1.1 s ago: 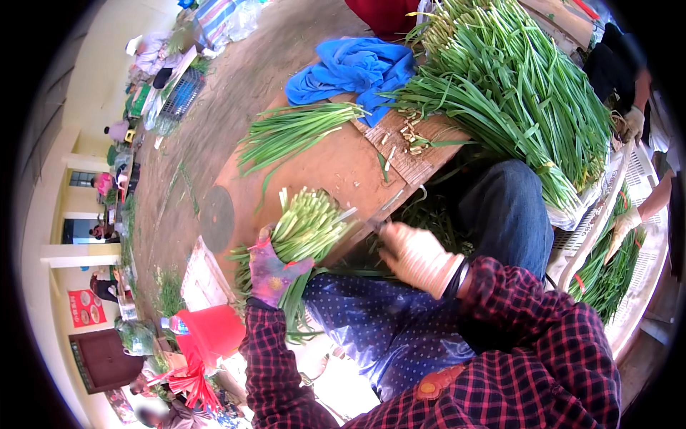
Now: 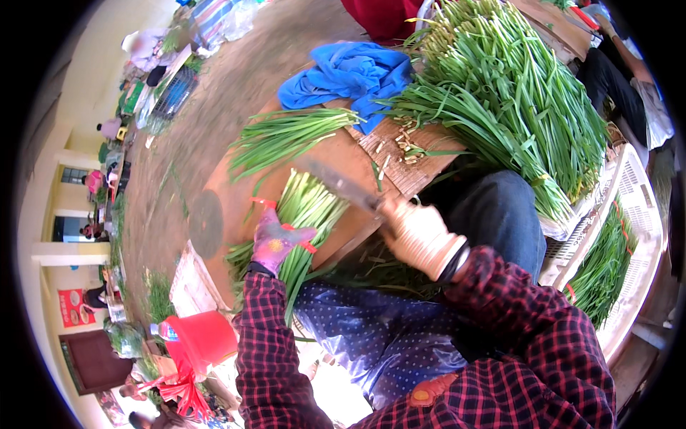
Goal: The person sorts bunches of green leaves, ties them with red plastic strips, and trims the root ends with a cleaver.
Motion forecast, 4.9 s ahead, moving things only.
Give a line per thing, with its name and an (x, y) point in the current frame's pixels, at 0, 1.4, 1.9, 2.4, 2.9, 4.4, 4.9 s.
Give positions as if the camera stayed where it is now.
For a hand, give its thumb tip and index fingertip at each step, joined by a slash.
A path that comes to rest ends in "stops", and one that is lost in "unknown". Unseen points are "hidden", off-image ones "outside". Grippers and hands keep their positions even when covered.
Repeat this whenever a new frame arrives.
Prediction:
thick bunch of green leaves: (294, 227) (291, 239) (279, 258) (280, 261) (298, 247) (297, 239) (302, 237)
steel cleaver with black handle: (352, 191) (400, 133) stops
red plastic tie strip: (287, 227) (298, 220) (292, 207) (302, 217) (312, 227) (320, 236) (323, 236)
single long green leaf: hidden hidden hidden hidden hidden (380, 195) (424, 270)
left hand: (309, 232)/(281, 204) (324, 245)/(280, 211) (332, 241)/(288, 210) (342, 248)/(294, 210) (336, 245)/(307, 210) (327, 254)/(287, 201) (329, 252)/(289, 197)
right hand: (388, 224)/(387, 212) (312, 180)/(319, 151) (304, 214)/(301, 188) (309, 233)/(309, 222) (341, 252)/(345, 236) (432, 180)/(437, 175) (571, 307)/(578, 290)

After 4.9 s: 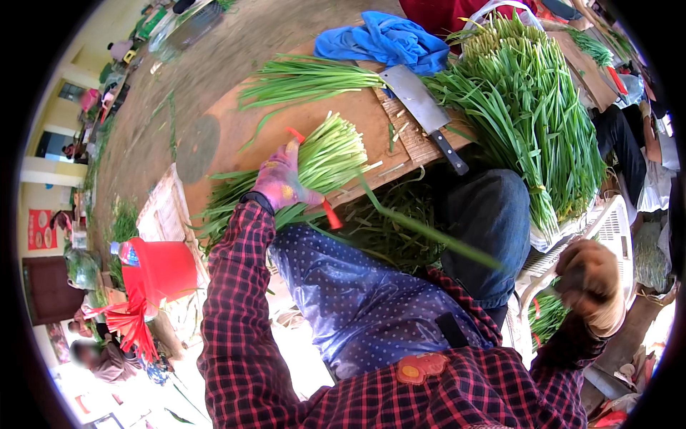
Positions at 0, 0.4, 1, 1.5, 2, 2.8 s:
thick bunch of green leaves: (295, 180) (290, 181) (285, 179) (283, 180) (287, 176) (277, 193)
red plastic tie strip: (316, 184) (313, 186) (307, 164) (299, 145) (298, 147) (286, 159)
single long green leaf: (423, 228) (449, 218) (449, 218) hidden hidden hidden
left hand: (319, 202)/(292, 139) (316, 200)/(290, 142) (320, 196)/(292, 142) (294, 153)/(302, 142) (295, 141)/(297, 139) (292, 165)/(287, 168)
right hand: (556, 289)/(563, 276) (342, 227)/(351, 212) (323, 187)/(332, 182) (299, 149)/(306, 141) (299, 147)/(303, 139) (295, 158)/(298, 152)

